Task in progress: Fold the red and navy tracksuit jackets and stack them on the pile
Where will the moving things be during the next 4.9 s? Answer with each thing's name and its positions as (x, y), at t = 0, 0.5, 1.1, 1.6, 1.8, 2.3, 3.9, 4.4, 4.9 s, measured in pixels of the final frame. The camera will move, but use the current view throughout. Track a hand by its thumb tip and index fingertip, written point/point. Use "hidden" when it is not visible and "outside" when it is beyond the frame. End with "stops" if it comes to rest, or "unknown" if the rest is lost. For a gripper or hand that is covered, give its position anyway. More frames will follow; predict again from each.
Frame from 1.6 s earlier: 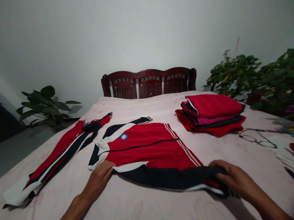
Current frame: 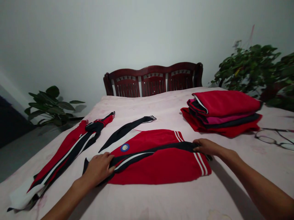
red and navy tracksuit jacket: (147, 158) (145, 155) (146, 158) (146, 159) (145, 161) (146, 166) (145, 159) (144, 163) (143, 161)
left hand: (115, 166)/(115, 158) (112, 173)/(119, 160) (99, 163)/(105, 156) (96, 179)/(101, 177) (99, 184)/(105, 177) (84, 195)/(99, 189) (112, 138)/(111, 140) (118, 140)/(116, 144) (121, 132)/(125, 131)
right hand: (195, 150)/(194, 150) (188, 120)/(187, 119) (192, 149)/(190, 147) (196, 155)/(195, 152) (193, 157)/(194, 151) (197, 154)/(197, 148) (166, 129)/(169, 134) (165, 141)/(165, 140) (139, 130)/(138, 137)

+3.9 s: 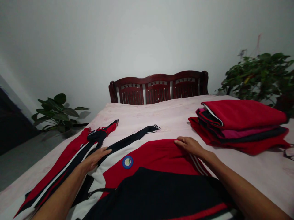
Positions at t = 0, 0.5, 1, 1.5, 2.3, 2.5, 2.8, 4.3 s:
red and navy tracksuit jacket: (152, 178) (150, 184) (150, 184) (149, 185) (155, 187) (156, 186) (158, 188) (161, 197)
left hand: (115, 151)/(114, 153) (121, 154)/(119, 157) (125, 146)/(129, 144) (120, 150)/(124, 148) (118, 172)/(124, 172) (117, 169)/(122, 170) (119, 177)/(124, 175) (119, 181)/(122, 183)
right hand: (175, 142)/(178, 147) (175, 156)/(174, 156) (145, 143)/(143, 151) (161, 124)/(162, 118) (172, 144)/(166, 141) (186, 130)/(182, 127) (200, 161)/(199, 165) (198, 155)/(192, 152)

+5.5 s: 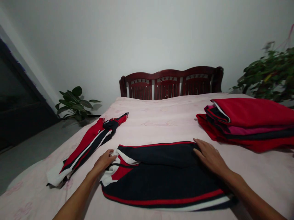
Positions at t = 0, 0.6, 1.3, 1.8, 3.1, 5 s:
red and navy tracksuit jacket: (163, 174) (163, 173) (161, 174) (160, 173) (150, 175) (161, 169)
right hand: (196, 149)/(194, 140) (196, 148)/(195, 142) (206, 151)/(210, 150) (203, 153)/(205, 163) (162, 159)/(158, 158) (163, 160)/(160, 148)

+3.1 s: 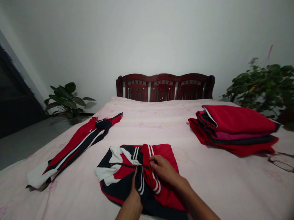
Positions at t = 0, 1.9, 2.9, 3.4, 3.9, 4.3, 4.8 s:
red and navy tracksuit jacket: (140, 177) (151, 171) (149, 166) (230, 93) (229, 114) stops
red and navy tracksuit jacket: (79, 145) (79, 145) (79, 145) (79, 145) (79, 145) (79, 145) (83, 139)
right hand: (153, 161)/(150, 159) (154, 162)/(151, 150) (160, 161)/(156, 156) (237, 96)/(238, 92) (236, 126)/(239, 124) (187, 154)/(187, 150) (185, 154)/(183, 152)

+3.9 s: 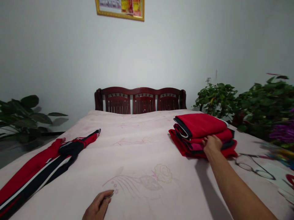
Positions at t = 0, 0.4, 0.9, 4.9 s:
red and navy tracksuit jacket: (42, 167) (42, 167) (12, 185) (120, 198)
right hand: (206, 135)/(208, 133) (169, 172)/(169, 167) (168, 172)/(166, 169) (165, 162)/(165, 159)

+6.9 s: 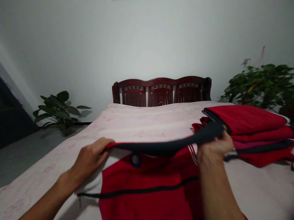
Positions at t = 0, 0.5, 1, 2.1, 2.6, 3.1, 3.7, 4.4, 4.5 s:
red and navy tracksuit jacket: (152, 177) (156, 174) (161, 176) (154, 178) (156, 182) (155, 185) (158, 191) stops
left hand: (110, 147)/(114, 142) (103, 158)/(98, 156) (103, 164)/(100, 161) outside/(108, 205) outside outside outside outside outside

